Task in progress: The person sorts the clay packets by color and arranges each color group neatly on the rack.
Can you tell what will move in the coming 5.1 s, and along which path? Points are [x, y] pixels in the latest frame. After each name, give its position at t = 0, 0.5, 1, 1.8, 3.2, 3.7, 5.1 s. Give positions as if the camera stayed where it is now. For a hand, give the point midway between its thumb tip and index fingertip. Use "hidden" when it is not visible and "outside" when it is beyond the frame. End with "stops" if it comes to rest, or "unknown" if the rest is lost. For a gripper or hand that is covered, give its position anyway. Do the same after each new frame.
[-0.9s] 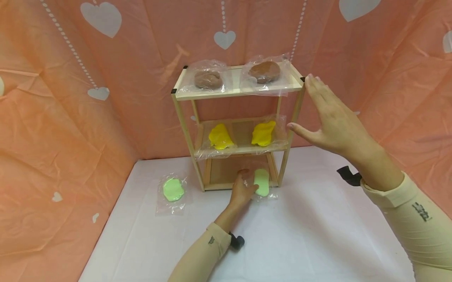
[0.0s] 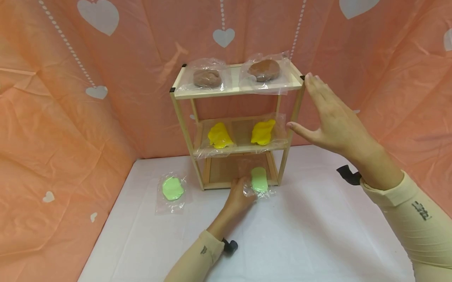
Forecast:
oblong green clay packet: [259, 179] [260, 178] [260, 175] [261, 171] stops
left hand: [250, 188] [252, 187] [252, 184] [254, 179] [246, 182] [248, 182] [220, 186]

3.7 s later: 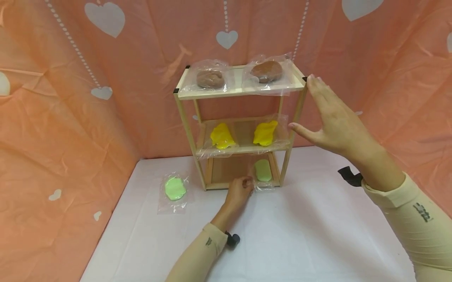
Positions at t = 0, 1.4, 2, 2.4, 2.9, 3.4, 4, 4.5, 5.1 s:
left hand: [250, 182] [222, 186] [191, 186] [174, 184] [161, 185] [161, 192] [163, 191] [164, 188] [164, 187]

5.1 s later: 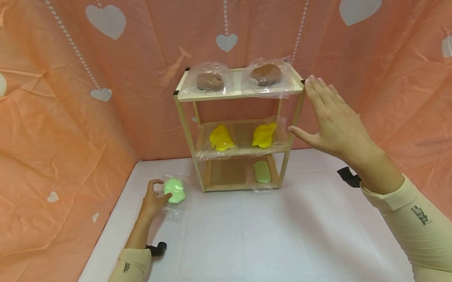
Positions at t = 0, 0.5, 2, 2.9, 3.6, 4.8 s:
roundish green clay packet: [174, 190] [174, 188] [192, 201] [222, 190] [227, 180] [227, 182]
left hand: [163, 189] [164, 187] [183, 197] [212, 187] [217, 179] [216, 183]

